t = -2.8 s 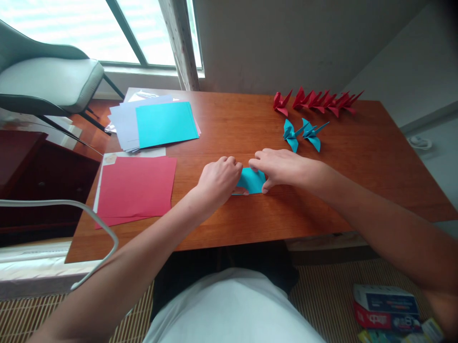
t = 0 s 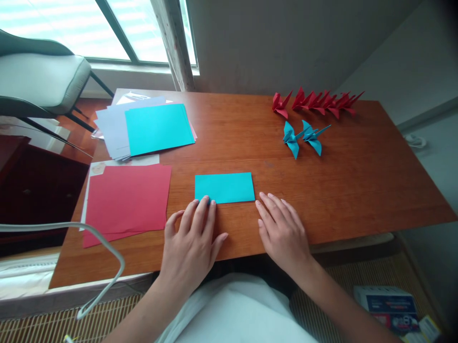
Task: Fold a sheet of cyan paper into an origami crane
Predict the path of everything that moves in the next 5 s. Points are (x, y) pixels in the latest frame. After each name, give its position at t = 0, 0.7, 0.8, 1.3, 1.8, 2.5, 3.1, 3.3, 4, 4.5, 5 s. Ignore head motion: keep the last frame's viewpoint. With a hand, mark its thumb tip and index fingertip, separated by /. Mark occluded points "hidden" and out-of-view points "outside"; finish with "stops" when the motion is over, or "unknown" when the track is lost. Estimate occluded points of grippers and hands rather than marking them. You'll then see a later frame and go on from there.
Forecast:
cyan origami paper sheet: (225, 188) (232, 185) (232, 185) (232, 185) (235, 181) (237, 184) (237, 184) (238, 185) (244, 196) (235, 200) (239, 221)
left hand: (224, 229)/(217, 203) (233, 227)/(232, 202) (233, 228)/(232, 202) (249, 228)/(243, 200) (228, 221)/(228, 196) (238, 228)/(235, 202) (242, 231)/(237, 201) (238, 228)/(234, 200) (214, 220)/(221, 190) (222, 218)/(234, 202) (223, 231)/(234, 219)
right hand: (262, 220)/(256, 202) (239, 219)/(233, 198) (242, 219)/(236, 198) (261, 213)/(257, 194) (262, 211)/(258, 192) (261, 216)/(251, 206) (251, 188)/(256, 177) (256, 184)/(257, 184) (235, 231)/(229, 220) (237, 238)/(233, 209) (257, 256)/(245, 240)

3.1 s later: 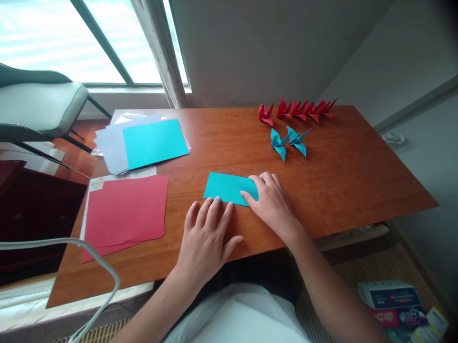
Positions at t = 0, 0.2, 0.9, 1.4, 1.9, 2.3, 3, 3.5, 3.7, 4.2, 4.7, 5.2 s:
cyan origami paper sheet: (231, 189) (232, 189) (237, 198) (230, 204) (235, 224) (234, 213) (237, 200) (235, 200) (235, 201) stops
left hand: (238, 233)/(232, 204) (235, 230)/(229, 204) (210, 223)/(215, 194) (219, 222)/(229, 206) (220, 234)/(230, 222) (217, 224)/(226, 217) (254, 254)/(253, 219) (261, 250)/(254, 213) (261, 248)/(253, 211) (260, 243)/(251, 211) (260, 244)/(251, 212) unknown
right hand: (244, 191)/(249, 181) (249, 187)/(250, 187) (231, 233)/(225, 222) (234, 240)/(228, 212) (255, 257)/(242, 242) (261, 223)/(251, 213) (256, 202)/(251, 185) (247, 187)/(238, 185) (247, 190)/(236, 190) (244, 191)/(236, 193) stops

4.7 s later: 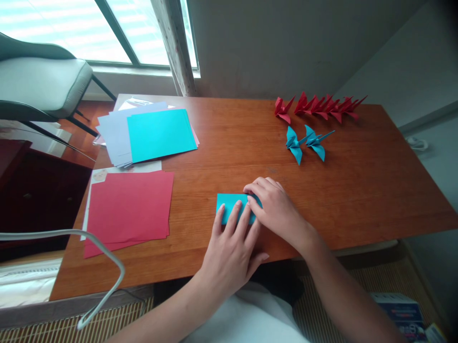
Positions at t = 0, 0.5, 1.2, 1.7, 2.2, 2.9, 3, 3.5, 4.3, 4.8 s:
right hand: (251, 196)/(244, 195) (250, 196)/(245, 195) (272, 196)/(271, 199) (276, 197)/(274, 200) stops

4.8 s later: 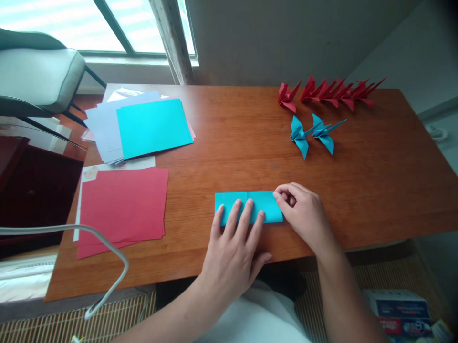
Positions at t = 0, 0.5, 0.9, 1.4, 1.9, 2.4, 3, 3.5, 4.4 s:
left hand: (271, 253)/(264, 214) (252, 232)/(262, 214) stops
right hand: (278, 193)/(277, 199) (278, 194)/(276, 199) (278, 195)/(276, 199) (279, 195)/(277, 200) (279, 194)/(276, 199) (279, 194)/(277, 199) (278, 193)/(277, 199) (278, 193)/(277, 199) (272, 197)/(265, 199)

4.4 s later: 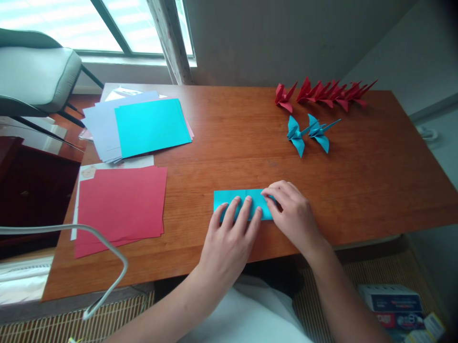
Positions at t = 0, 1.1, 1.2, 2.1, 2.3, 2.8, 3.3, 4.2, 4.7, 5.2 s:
cyan origami paper sheet: (245, 205) (249, 206) (249, 206) (255, 205) (249, 206) (249, 206) (246, 206) stops
left hand: (249, 226)/(259, 210) (247, 209)/(254, 203) (247, 210)/(254, 203) (244, 209)/(252, 202) (245, 210)/(254, 203) (254, 222)/(251, 202) (238, 221)/(246, 197) (242, 235)/(244, 213) (258, 256)/(252, 215) (257, 256)/(251, 216)
right hand: (269, 195)/(262, 197) (247, 212)/(254, 199) (246, 215)/(254, 198) (275, 218)/(279, 211) (259, 217)/(263, 212) (258, 218)/(262, 211) (260, 218)/(266, 211) (259, 217)/(265, 216) (254, 209)/(253, 212) (254, 208)/(252, 210)

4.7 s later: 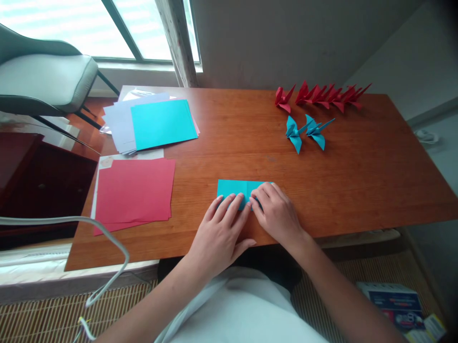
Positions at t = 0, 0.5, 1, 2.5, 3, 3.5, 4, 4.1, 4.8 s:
left hand: (256, 241)/(251, 205) (255, 241)/(251, 205) (250, 244)/(245, 209) (228, 238)/(220, 207) (251, 243)/(244, 210) (261, 246)/(250, 208) (227, 245)/(221, 209) (223, 242)/(216, 211) (232, 226)/(239, 217)
right hand: (254, 199)/(252, 202) (253, 198)/(252, 201) (254, 197)/(252, 201) (253, 198)/(252, 200) (253, 207)/(256, 198) (278, 205)/(272, 191) (255, 205)/(255, 191) (256, 203)/(254, 189) (252, 193)/(254, 194)

